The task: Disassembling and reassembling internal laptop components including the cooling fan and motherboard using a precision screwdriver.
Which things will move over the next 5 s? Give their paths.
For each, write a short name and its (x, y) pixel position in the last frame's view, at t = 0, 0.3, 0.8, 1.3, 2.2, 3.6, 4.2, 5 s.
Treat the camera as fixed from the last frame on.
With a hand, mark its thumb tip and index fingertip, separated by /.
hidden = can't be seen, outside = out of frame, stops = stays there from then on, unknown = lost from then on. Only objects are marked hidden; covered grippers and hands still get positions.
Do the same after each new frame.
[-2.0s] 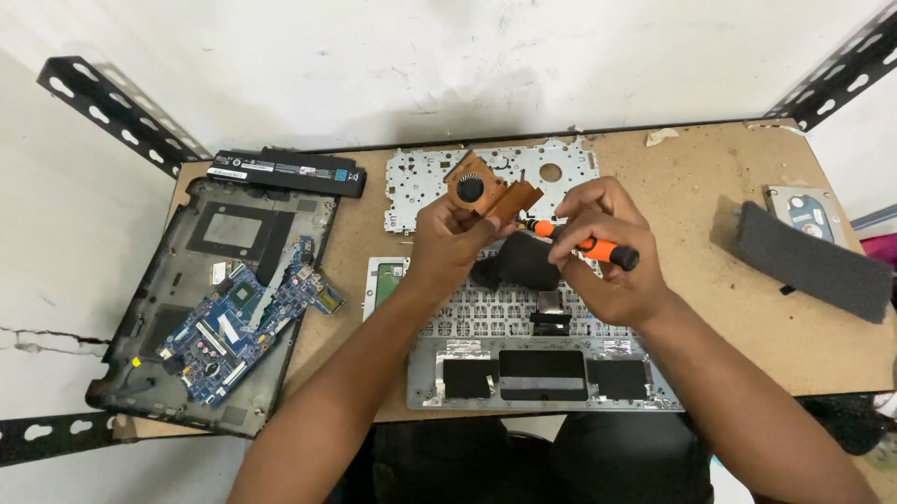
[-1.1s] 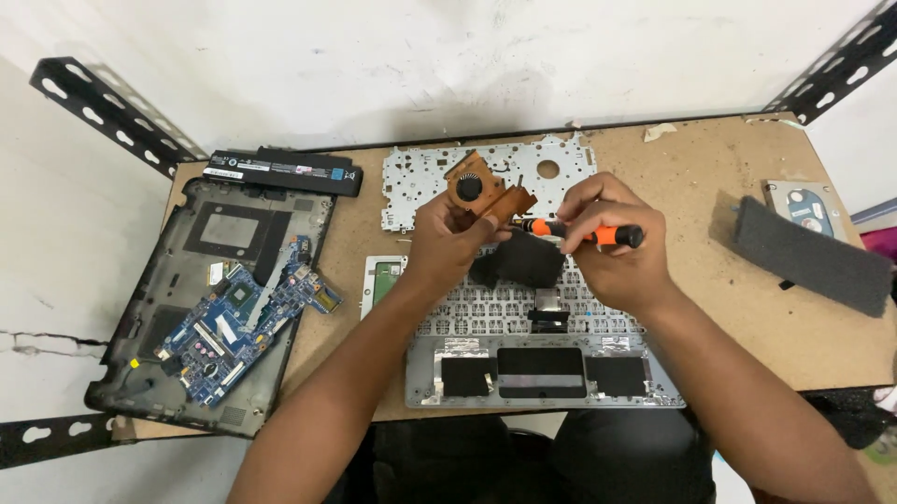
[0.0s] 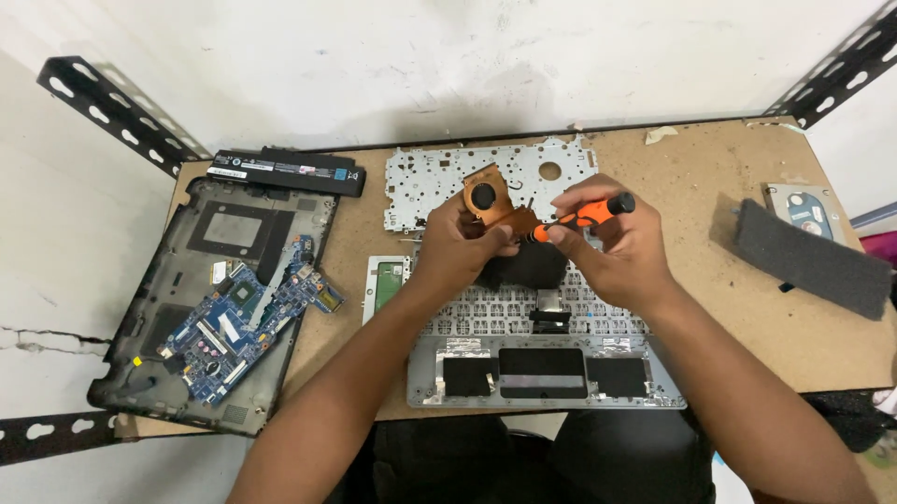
copper heatsink with cooling fan: (495, 207) (464, 189) (463, 187) (465, 190) (496, 215) (505, 211) (502, 219) (501, 222)
orange and black screwdriver: (577, 220) (615, 198) (548, 250) (615, 191) (702, 154) (601, 208) (626, 199) (613, 206)
small black cloth: (527, 265) (527, 265) (515, 266) (579, 195) (672, 165) (700, 182) stops
left hand: (506, 231)/(504, 208) (482, 210)/(477, 191) (477, 210)/(474, 187) (477, 207)/(476, 190) (505, 225)/(504, 199) (511, 226)/(509, 195) (511, 230)/(505, 203) (507, 237)/(504, 203)
right hand: (548, 225)/(559, 202) (607, 190)/(607, 167) (516, 279)/(515, 239) (592, 212)/(590, 188) (671, 164)/(698, 146) (628, 176)/(579, 201) (657, 171)/(608, 191) (633, 177)/(596, 198)

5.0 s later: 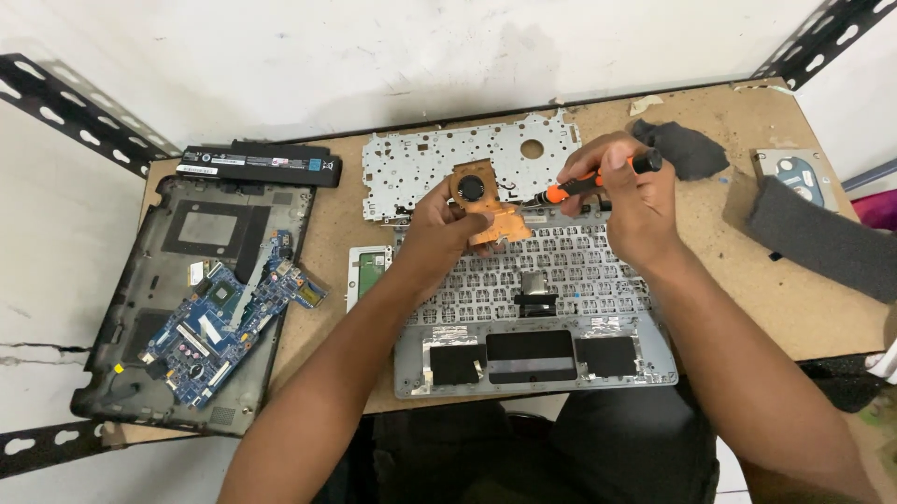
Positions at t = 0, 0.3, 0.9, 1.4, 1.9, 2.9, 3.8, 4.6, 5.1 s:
orange and black screwdriver: (596, 181) (596, 181) (577, 171) (580, 169) (570, 168) (571, 176) (576, 183) (579, 178) (590, 190)
left hand: (490, 220)/(486, 184) (488, 219)/(486, 185) (490, 219)/(491, 189) (494, 220)/(494, 194) (499, 221)/(500, 199) stops
right hand: (615, 149)/(578, 173) (597, 152)/(576, 175) (548, 189)/(585, 139) (557, 179)/(572, 155) (560, 177)/(581, 139) (552, 185)/(579, 156) (547, 192)/(563, 171) (543, 191)/(559, 182) (539, 178)/(558, 186)

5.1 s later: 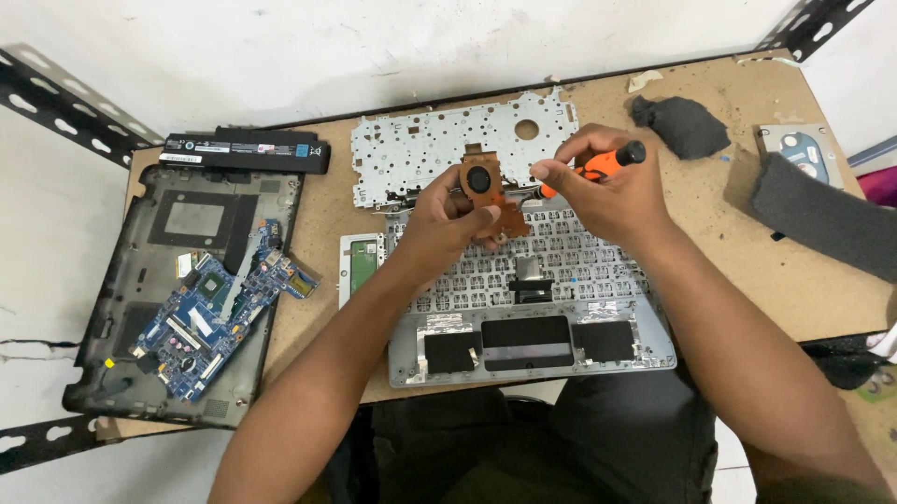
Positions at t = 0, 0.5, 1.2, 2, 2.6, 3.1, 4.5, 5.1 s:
orange and black screwdriver: (587, 171) (557, 153) (584, 171) (616, 149) (597, 165) (573, 193) (558, 224) (553, 226)
left hand: (495, 206)/(495, 180) (492, 203)/(490, 176) (494, 211)/(492, 174) (487, 205)/(484, 164) (490, 206)/(490, 162) (496, 203)/(498, 171) (496, 207)/(498, 183) (498, 208)/(499, 182)
right hand: (533, 159)/(554, 167) (538, 183)/(536, 158) (535, 158)/(578, 188) (569, 121)/(562, 155) (556, 153)/(549, 143) (524, 176)/(519, 164) (506, 199)/(499, 197) (503, 202)/(498, 194)

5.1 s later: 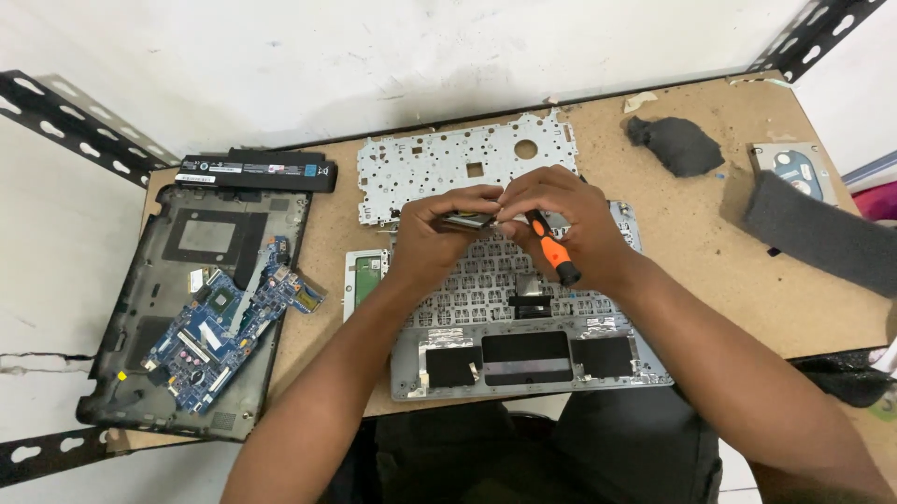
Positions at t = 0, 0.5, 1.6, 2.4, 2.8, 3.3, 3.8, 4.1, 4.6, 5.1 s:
copper heatsink with cooling fan: (475, 220) (491, 219) (492, 228) (497, 208) (589, 152) (625, 155) (636, 164) (639, 168) (636, 167) (624, 164)
orange and black screwdriver: (549, 244) (564, 217) (573, 206) (675, 72) (644, 112) (677, 93) (687, 96) (685, 99) (691, 98) (680, 101)
left hand: (497, 226)/(499, 201) (494, 220)/(504, 200) (496, 218)/(501, 191) (491, 183)/(501, 178) (589, 137)/(581, 115) (616, 136)/(618, 121) (627, 134)/(609, 139) (627, 148)/(607, 140) (617, 144)/(603, 149) (572, 123)/(559, 148)
right hand: (501, 221)/(496, 214) (513, 196)/(510, 194) (522, 187)/(521, 177) (643, 117)/(662, 78) (662, 111)/(663, 90) (693, 103)/(685, 91) (700, 101)/(692, 93) (700, 107)/(695, 97) (703, 104)/(697, 95) (692, 108)/(699, 98)

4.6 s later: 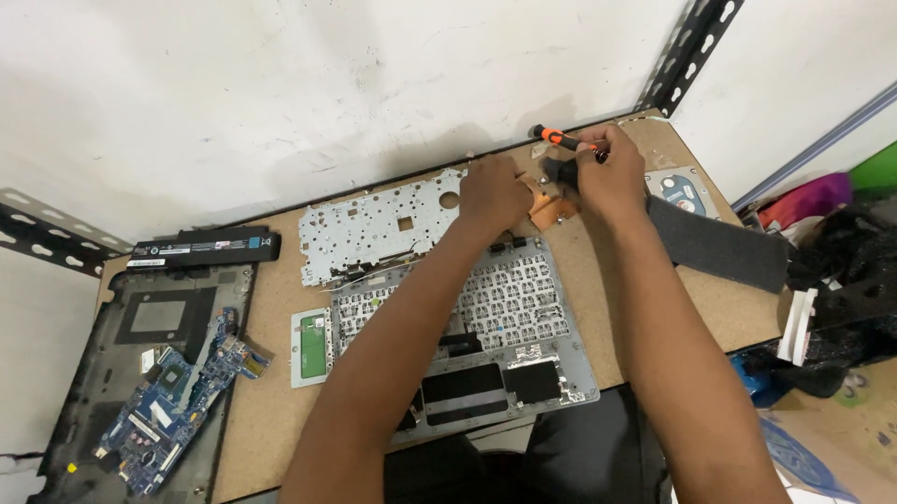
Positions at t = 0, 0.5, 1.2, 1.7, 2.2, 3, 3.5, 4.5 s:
orange and black screwdriver: (569, 143) (560, 147) (527, 178) (518, 181) stops
thin silver metal bracket: (200, 361) (200, 361) hidden hidden hidden (206, 347) (202, 350) (430, 248)
left hand: (520, 186)/(512, 191) (473, 174)/(466, 196) (216, 257)/(232, 232) (221, 283)/(231, 276) (234, 352)/(213, 323) (193, 391)/(189, 385) (162, 385)/(182, 367) (385, 251)/(386, 240)
right hand: (584, 145)/(579, 138) (578, 149)/(582, 140) (562, 180)/(563, 175) (557, 152)/(564, 149) (558, 157)/(553, 148) (541, 167)/(535, 160) (533, 170)/(531, 163) (476, 227)/(461, 210)

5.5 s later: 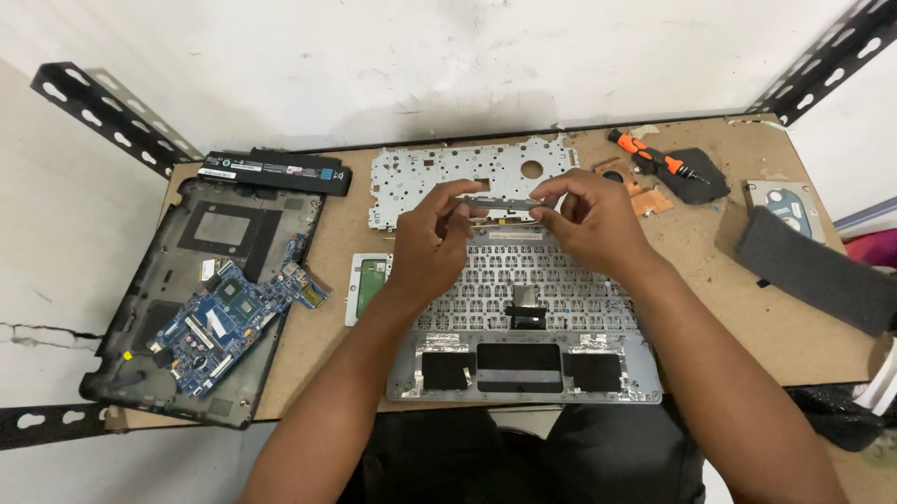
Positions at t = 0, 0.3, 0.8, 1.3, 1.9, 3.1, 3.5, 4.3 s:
thin silver metal bracket: (502, 204) (510, 204) (519, 208) (516, 204) (501, 199) (512, 275) (545, 378) (529, 394)
left hand: (462, 209)/(482, 188) (471, 208)/(491, 192) (492, 222)/(496, 217) (492, 233)/(494, 204) (475, 213)/(473, 184) (505, 302)/(510, 320) (516, 379)/(515, 405) (495, 404)/(499, 379)
right hand: (535, 214)/(535, 197) (541, 211)/(542, 198) (545, 205)/(547, 195) (550, 200)/(551, 188) (541, 209)/(540, 192) (558, 314)/(558, 293) (575, 381)/(579, 352) (567, 412)/(567, 386)

